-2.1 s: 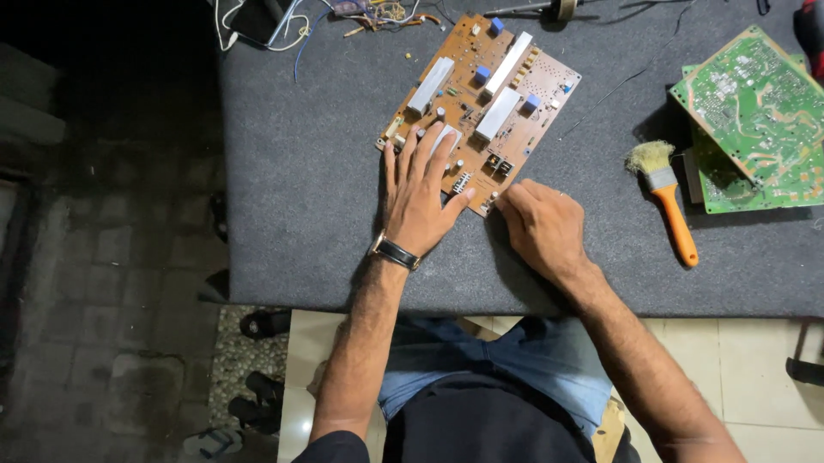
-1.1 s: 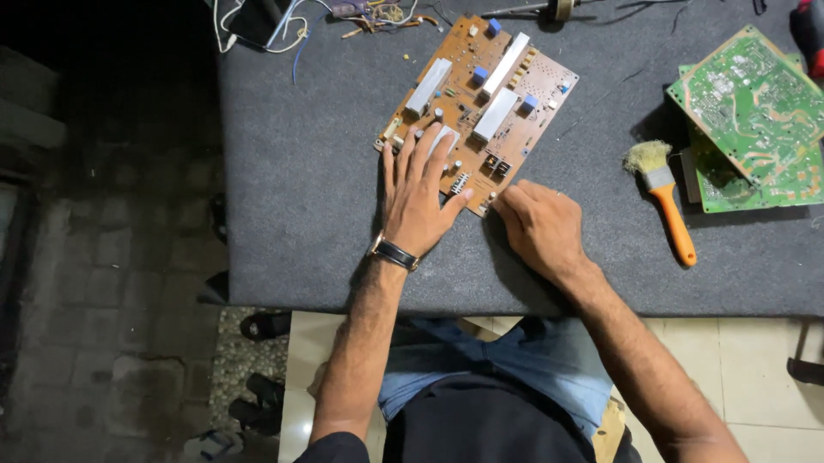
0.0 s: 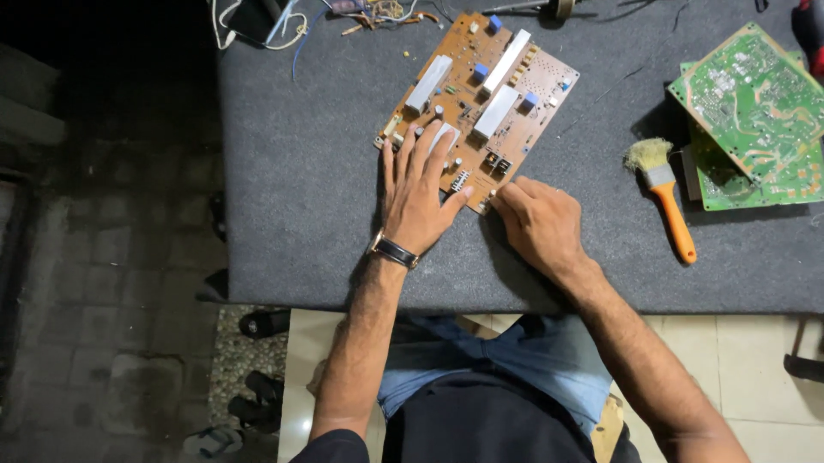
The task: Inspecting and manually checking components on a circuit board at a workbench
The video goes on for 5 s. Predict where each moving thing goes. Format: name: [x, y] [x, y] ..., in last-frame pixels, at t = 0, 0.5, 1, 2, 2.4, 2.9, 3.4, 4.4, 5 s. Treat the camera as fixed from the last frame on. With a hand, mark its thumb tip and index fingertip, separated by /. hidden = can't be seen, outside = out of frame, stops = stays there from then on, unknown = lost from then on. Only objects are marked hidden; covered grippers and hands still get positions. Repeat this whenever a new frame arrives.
left hand: [473, 193]/[452, 136] [473, 193]/[451, 136] [473, 193]/[452, 137] [472, 193]/[451, 137] [473, 193]/[452, 136] [499, 211]/[452, 130] [488, 198]/[453, 132] [478, 191]/[452, 131] [478, 191]/[453, 133]
right hand: [496, 203]/[509, 210] [494, 202]/[509, 214] [493, 202]/[511, 214] [494, 206]/[512, 216] [496, 205]/[510, 213] [520, 205]/[522, 209] [520, 202]/[523, 198] [497, 202]/[503, 199] [497, 205]/[504, 203]

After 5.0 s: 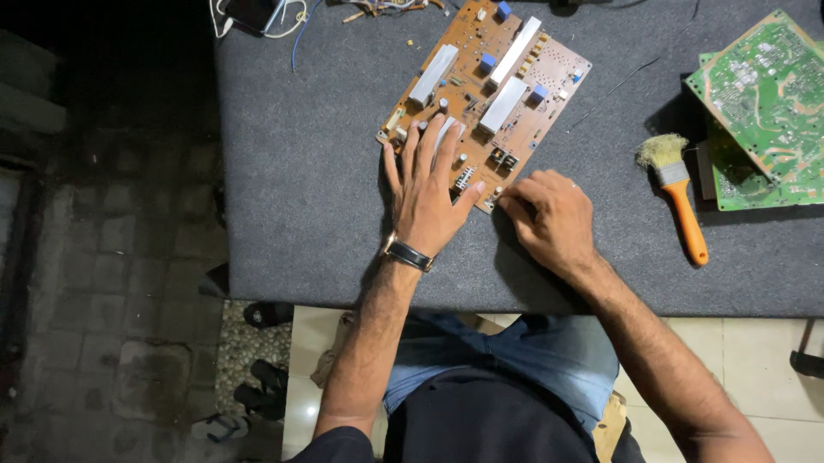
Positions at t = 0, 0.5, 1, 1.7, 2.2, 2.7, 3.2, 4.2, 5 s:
left hand: [484, 187]/[458, 126] [485, 188]/[457, 126] [484, 187]/[458, 125] [484, 188]/[457, 126] [484, 186]/[458, 124] [484, 187]/[457, 126] [482, 186]/[456, 125] [443, 152]/[430, 106] outside

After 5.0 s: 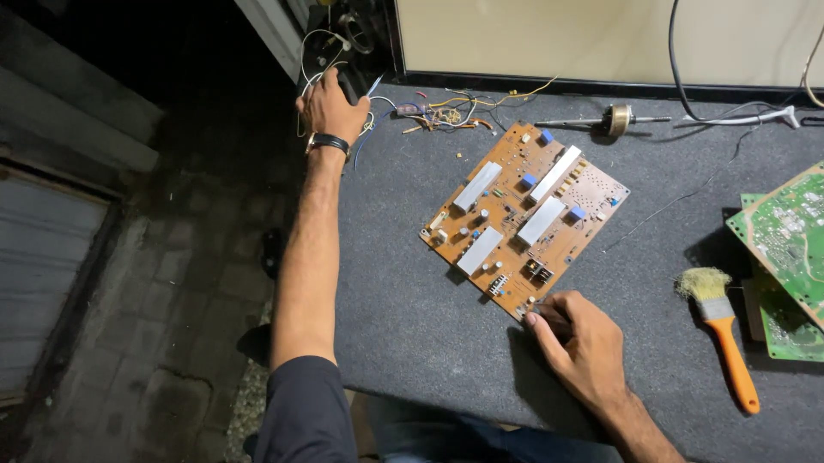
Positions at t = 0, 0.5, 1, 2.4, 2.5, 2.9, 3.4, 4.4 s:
small thin metal blade: [530, 309] [536, 306] [548, 306] [538, 303] [535, 302] [526, 311] stops
left hand: [362, 100]/[338, 74] [415, 161]/[396, 127] [484, 242]/[465, 190] [474, 231]/[469, 190] stops
right hand: [532, 319]/[545, 315] [548, 312]/[550, 307] [556, 315]/[557, 291] [545, 298]/[544, 297] [544, 306]/[548, 303] [539, 315]/[541, 315] [536, 312]/[542, 314] [533, 309]/[543, 315]

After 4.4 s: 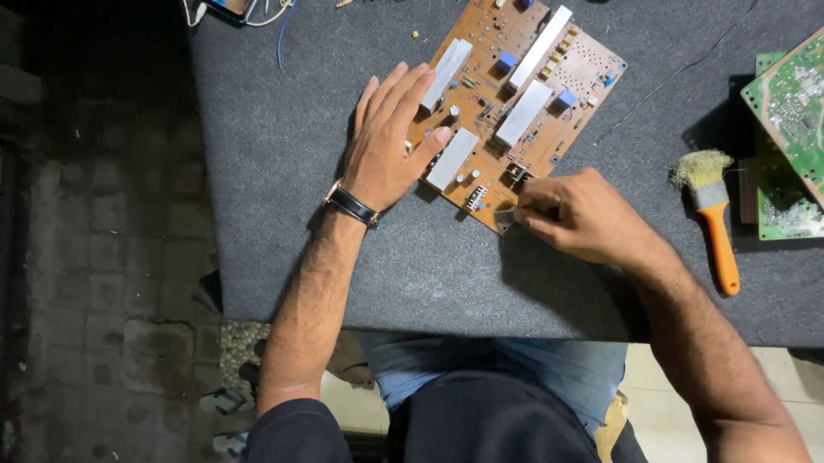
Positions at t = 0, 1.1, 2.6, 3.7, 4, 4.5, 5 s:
small thin metal blade: [506, 215] [503, 216] [514, 200] [522, 198] [521, 206] [519, 216] [514, 221]
left hand: [446, 130]/[432, 74] [446, 129]/[432, 75] [498, 284]/[519, 210] outside [427, 174]/[411, 143] [422, 168]/[400, 124] [422, 167]/[400, 123]
right hand: [518, 215]/[529, 220] [517, 219]/[526, 222] [530, 197]/[522, 196] [537, 196]/[529, 194] [535, 203]/[530, 194] [531, 219]/[532, 219] [524, 221]/[527, 223]

